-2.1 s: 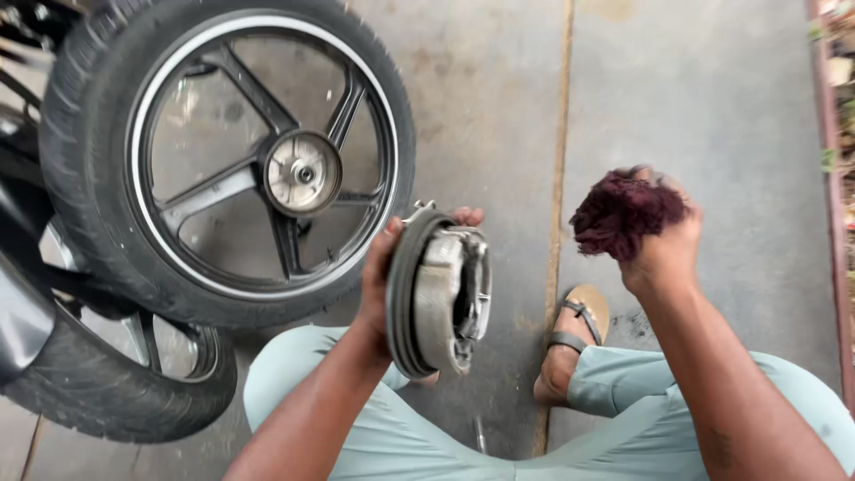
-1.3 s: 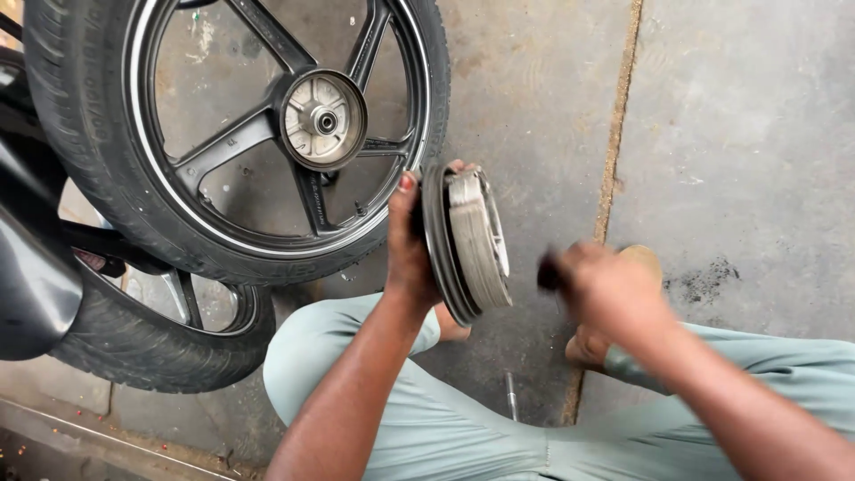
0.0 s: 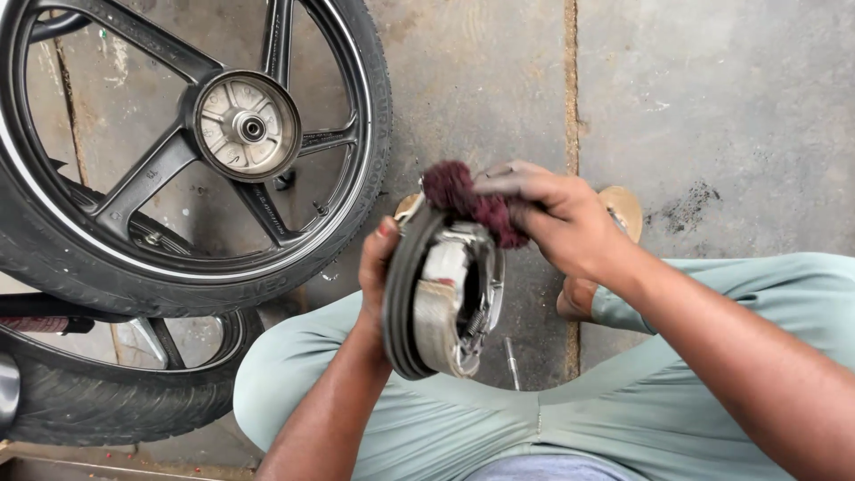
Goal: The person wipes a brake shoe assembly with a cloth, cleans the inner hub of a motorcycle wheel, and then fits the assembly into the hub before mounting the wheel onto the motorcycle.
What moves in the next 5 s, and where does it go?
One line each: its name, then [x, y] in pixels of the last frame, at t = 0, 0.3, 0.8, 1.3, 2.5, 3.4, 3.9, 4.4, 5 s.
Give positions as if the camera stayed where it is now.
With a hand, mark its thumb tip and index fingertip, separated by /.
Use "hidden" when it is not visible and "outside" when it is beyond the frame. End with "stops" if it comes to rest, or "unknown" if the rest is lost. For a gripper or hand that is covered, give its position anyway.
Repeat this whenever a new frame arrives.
drum brake shoe assembly: [442, 295] [397, 271] [411, 282] [417, 272] [418, 280] [431, 310] [435, 309] [417, 268] [430, 269]
maroon cloth: [470, 203] [502, 254] [481, 225] [497, 184] [454, 332] [486, 239] [539, 168] [473, 262] [608, 200]
left hand: [384, 222]/[447, 228] [310, 209]/[412, 170] [342, 222]/[439, 184] [354, 214]/[438, 177] [361, 211]/[446, 198] [389, 213]/[434, 228] [392, 211]/[454, 223] [362, 201]/[449, 193] [362, 211]/[437, 177]
right hand: [516, 214]/[474, 193] [535, 272]/[517, 245] [491, 267]/[471, 236] [530, 206]/[514, 175] [491, 325]/[455, 302] [535, 250]/[493, 221] [520, 195]/[519, 160] [486, 298]/[470, 260] [645, 171]/[599, 188]

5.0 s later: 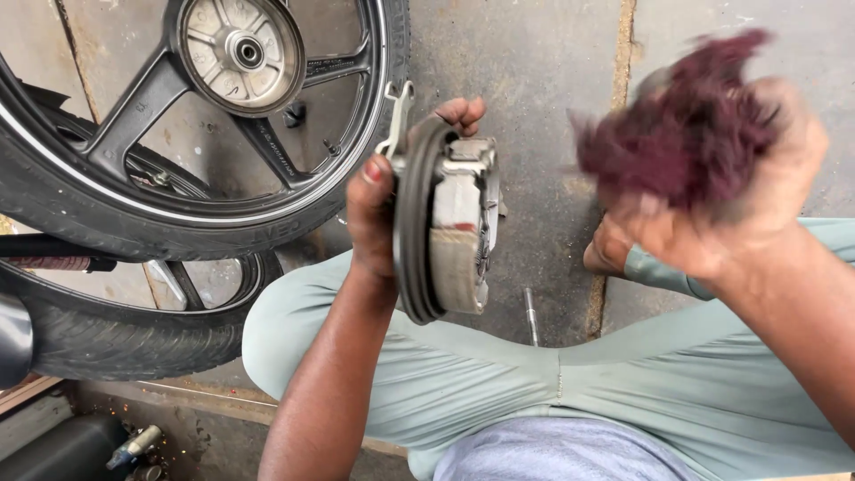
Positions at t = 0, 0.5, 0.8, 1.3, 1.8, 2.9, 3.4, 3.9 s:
drum brake shoe assembly: [445, 220] [424, 204] [419, 204] [415, 206] [414, 212] [419, 232] [420, 235] [444, 248]
maroon cloth: [679, 131] [509, 202] [507, 252] [466, 257] [496, 275] [514, 168] [519, 189] [541, 180]
left hand: [361, 151]/[455, 107] [338, 149]/[427, 96] [317, 153]/[425, 99] [328, 133]/[446, 121] [323, 136]/[443, 111] [325, 146]/[449, 128] [336, 167]/[451, 125] [365, 166]/[477, 130]
right hand: [739, 89]/[667, 115] [521, 228]/[510, 184] [517, 266]/[512, 232] [488, 299]/[453, 253] [499, 318]/[459, 283] [536, 187]/[533, 146] [525, 223]/[499, 182] [540, 208]/[531, 181]

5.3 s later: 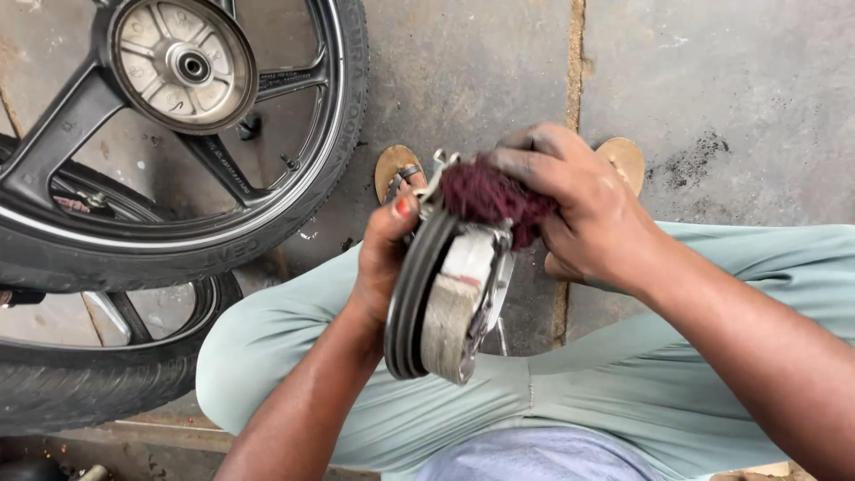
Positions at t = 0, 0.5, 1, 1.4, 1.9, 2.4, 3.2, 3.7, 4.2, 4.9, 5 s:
drum brake shoe assembly: [448, 287] [374, 204] [366, 207] [374, 237] [409, 262] [444, 273] [476, 334] [460, 264] [430, 267] [425, 256] [426, 255]
maroon cloth: [492, 198] [510, 214] [504, 147] [485, 227] [615, 102] [678, 97] [476, 238] [694, 129] [603, 173] [555, 202] [512, 213]
left hand: [422, 204]/[484, 208] [274, 165]/[345, 146] [276, 162]/[383, 141] [276, 165]/[391, 120] [315, 184]/[431, 145] [335, 180]/[436, 157] [421, 238]/[495, 217] [405, 193]/[457, 184] [354, 186]/[433, 176] [341, 173]/[422, 162] [343, 171]/[420, 159]
right hand: [529, 206]/[489, 162] [534, 228]/[527, 198] [514, 216]/[514, 195] [498, 251]/[471, 224] [656, 92]/[659, 67] [689, 52]/[683, 15] [555, 293]/[531, 269] [681, 66]/[723, 33] [650, 106]/[631, 139] [571, 171]/[618, 199] [517, 216]/[548, 215]

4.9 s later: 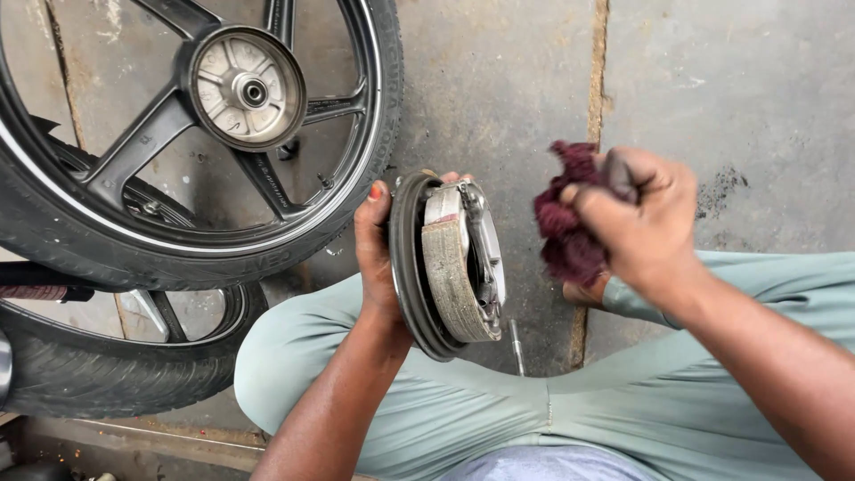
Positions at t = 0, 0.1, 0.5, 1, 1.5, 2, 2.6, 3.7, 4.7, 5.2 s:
drum brake shoe assembly: [446, 263] [447, 263] [437, 275] [452, 271] [445, 266] [448, 278] [426, 270] [434, 274] [441, 276] [447, 269]
maroon cloth: [570, 216] [529, 225] [502, 239] [513, 274] [505, 205] [509, 216] [490, 237] [646, 138] [496, 197] [496, 250]
left hand: [373, 184]/[446, 177] [375, 182]/[445, 173] [368, 197]/[457, 185] [390, 188]/[474, 193] [380, 184]/[463, 176] [387, 193]/[469, 191] [349, 195]/[440, 178] [343, 209]/[455, 163] [352, 213]/[458, 164] [376, 200]/[464, 168]
right hand: [586, 188]/[632, 215] [534, 229]/[564, 227] [518, 289]/[473, 263] [561, 302]/[522, 291] [504, 263]/[497, 221] [531, 222]/[530, 210] [507, 283]/[470, 278] [660, 146]/[690, 181] [504, 253]/[504, 219] [510, 267]/[507, 233]

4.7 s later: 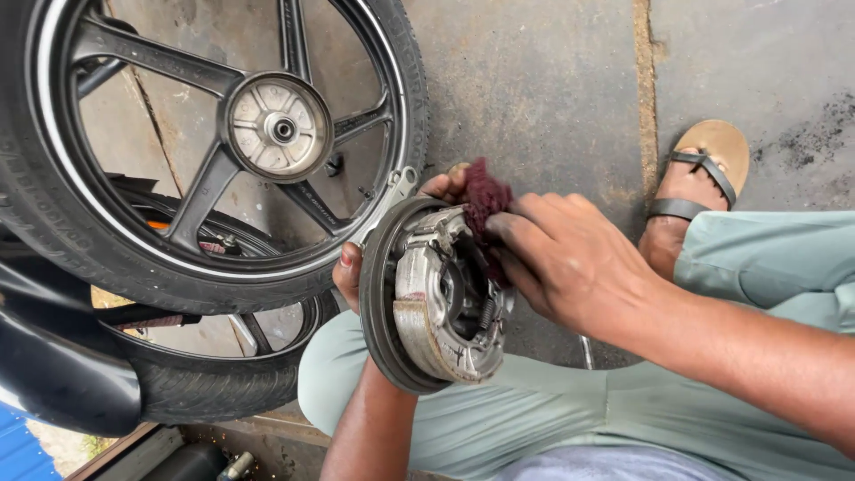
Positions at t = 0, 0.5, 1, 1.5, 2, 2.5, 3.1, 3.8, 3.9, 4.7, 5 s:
drum brake shoe assembly: [433, 294] [441, 285] [457, 278] [478, 289] [489, 268] [488, 233] [579, 143] [541, 185] [515, 183] [501, 189] [524, 219]
maroon cloth: [486, 207] [493, 260] [462, 243] [514, 153] [633, 132] [554, 295] [681, 211] [747, 68] [741, 6] [553, 134] [580, 189]
left hand: [338, 244]/[443, 178] [362, 227]/[450, 182] [395, 214]/[440, 202] [420, 227]/[476, 221] [425, 205]/[480, 204] [416, 181]/[471, 212] [439, 196]/[470, 197] [504, 267]/[518, 284] [499, 256]/[512, 280] [505, 239]/[500, 277] [507, 241]/[503, 279]
right hand: [502, 262]/[496, 230] [508, 277]/[504, 241] [502, 287]/[499, 246] [561, 186]/[540, 168] [672, 111]/[675, 116] [494, 280]/[521, 240] [703, 143]/[648, 117] outside/[679, 33] outside [542, 197]/[554, 149] [583, 151]/[596, 153]

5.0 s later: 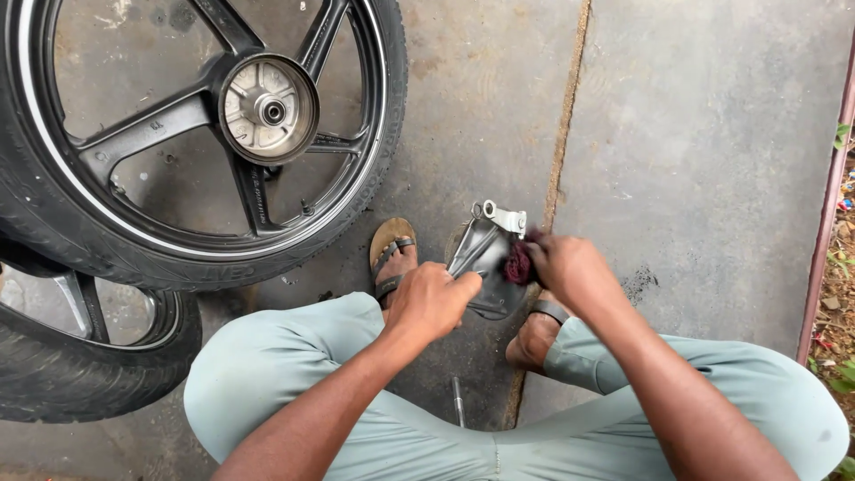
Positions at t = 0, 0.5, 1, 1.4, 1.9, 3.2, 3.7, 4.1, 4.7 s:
drum brake shoe assembly: [489, 265] [470, 257] [469, 269] [464, 254] [457, 255] [474, 260] [471, 269] [472, 264] [484, 275]
maroon cloth: [521, 261] [493, 221] [498, 280] [530, 264] [600, 187] [521, 250] [504, 259] [514, 253] [547, 238]
left hand: [473, 278]/[453, 313] [471, 284]/[444, 309] [465, 294]/[448, 297] [463, 289]/[449, 293] [453, 286]/[449, 288] [469, 289]/[446, 292] [465, 294]/[439, 302] [465, 292]/[442, 298] [473, 298]/[449, 306]
right hand: [533, 233]/[537, 239] [484, 253]/[492, 208] [508, 263]/[495, 246] [541, 235]/[530, 228] [608, 180]/[603, 148] [514, 274]/[517, 251] [509, 282]/[520, 264] [503, 280]/[532, 260] [529, 250]/[544, 243]

